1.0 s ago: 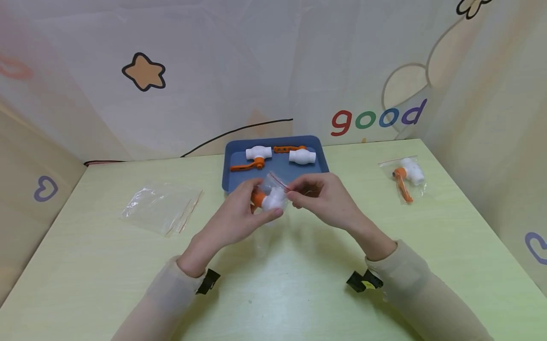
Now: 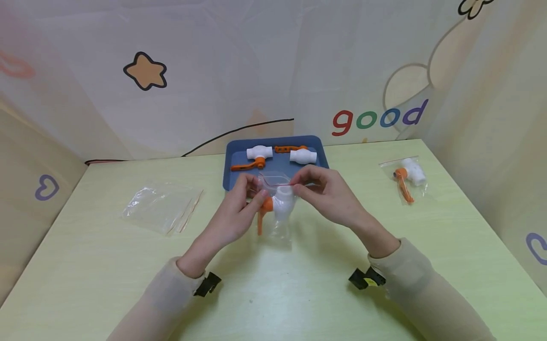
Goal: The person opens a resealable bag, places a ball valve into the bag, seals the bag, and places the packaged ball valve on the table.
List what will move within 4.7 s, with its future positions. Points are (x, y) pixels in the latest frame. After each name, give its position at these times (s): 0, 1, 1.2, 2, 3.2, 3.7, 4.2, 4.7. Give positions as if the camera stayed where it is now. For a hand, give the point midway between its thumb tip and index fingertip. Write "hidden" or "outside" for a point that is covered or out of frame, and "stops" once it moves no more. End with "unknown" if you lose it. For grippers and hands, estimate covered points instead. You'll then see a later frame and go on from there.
left hand: (269, 188) (279, 192) (280, 192) (270, 182) (263, 178) (270, 182) (273, 185) (275, 186)
right hand: (294, 186) (293, 176) (296, 175) (292, 180) (297, 182) (298, 182) (293, 185) (294, 188)

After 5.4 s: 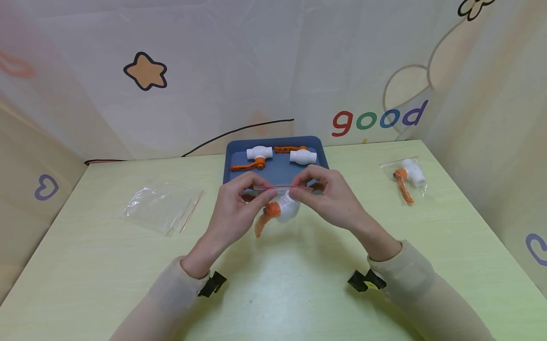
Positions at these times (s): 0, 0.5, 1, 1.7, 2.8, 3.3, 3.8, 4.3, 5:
white and orange ball valve in a clear zip bag: (279, 208) (279, 210) (281, 211) (277, 208) (281, 211) (279, 202) (282, 198) (285, 198) (292, 201)
left hand: (278, 191) (279, 192) (282, 194) (278, 190) (282, 194) (272, 186) (269, 184) (271, 186) (276, 189)
right hand: (293, 190) (288, 192) (288, 195) (292, 191) (296, 192) (296, 197) (287, 200) (286, 199) (294, 199)

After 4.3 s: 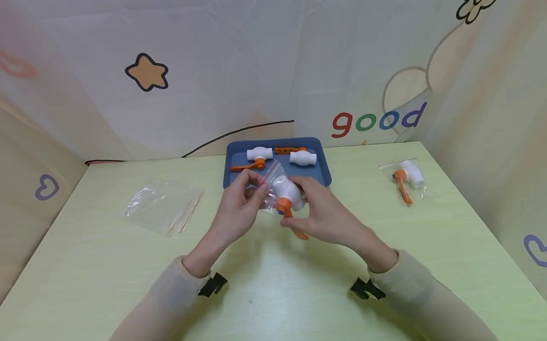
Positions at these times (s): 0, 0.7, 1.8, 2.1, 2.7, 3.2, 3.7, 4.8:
white and orange ball valve in a clear zip bag: (285, 198) (292, 201) (336, 197) (349, 196) (363, 197) (367, 197) (369, 191) (376, 183)
left hand: (271, 186) (276, 189) (271, 212) (270, 219) (267, 223) (263, 223) (260, 221) (255, 221)
right hand: (286, 200) (294, 200) (336, 197) (348, 196) (362, 200) (366, 199) (368, 189) (373, 183)

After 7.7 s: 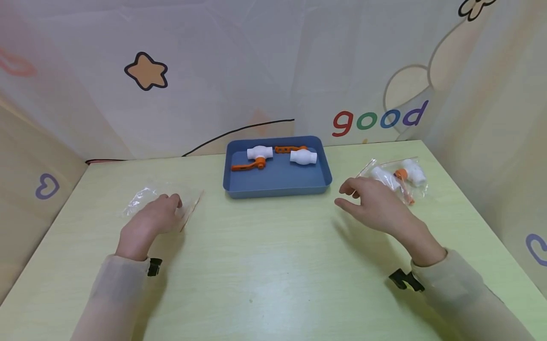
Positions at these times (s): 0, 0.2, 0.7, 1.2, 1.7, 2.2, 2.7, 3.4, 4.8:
clear resealable bag: (164, 206) (166, 207) (177, 207) (178, 207) (179, 206) (185, 207) (194, 209) (217, 216) (266, 218)
clear resealable bag: (156, 204) (158, 206) (169, 208) stops
left hand: (189, 208) (191, 210) (200, 206) (205, 211) (202, 207) (206, 207) (215, 208) (238, 209) (280, 215)
right hand: (337, 197) (336, 197) (333, 197) (332, 197) (330, 198) (329, 198) (322, 197) (308, 204) (288, 216)

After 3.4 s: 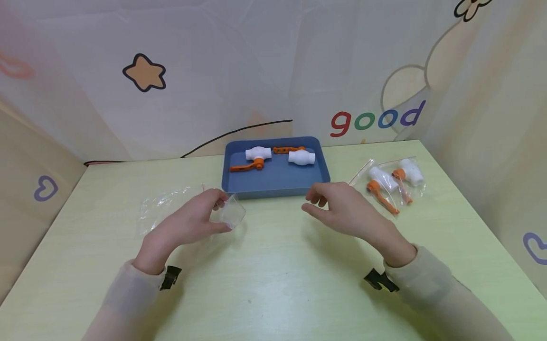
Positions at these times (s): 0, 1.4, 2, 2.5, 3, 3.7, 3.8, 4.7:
clear resealable bag: (215, 216) (263, 219) (269, 212) (274, 206) (272, 206) (270, 205) (270, 206) (264, 208)
left hand: (236, 210) (279, 216) (278, 208) (274, 206) (272, 206) (272, 207) (272, 208) (253, 209)
right hand: (306, 204) (287, 216) (294, 207) (299, 202) (297, 205) (289, 205) stops

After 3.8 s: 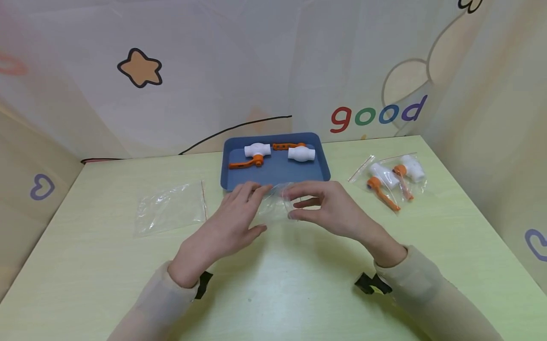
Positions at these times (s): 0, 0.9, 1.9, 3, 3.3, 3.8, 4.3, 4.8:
clear resealable bag: (269, 204) (263, 206) (264, 212) (264, 206) (264, 209) (266, 211) (264, 214) (264, 215)
left hand: (272, 206) (252, 207) (273, 211) (266, 206) (266, 209) (267, 211) stops
right hand: (288, 203) (290, 202) (284, 210) (300, 190) (302, 180) (298, 164) stops

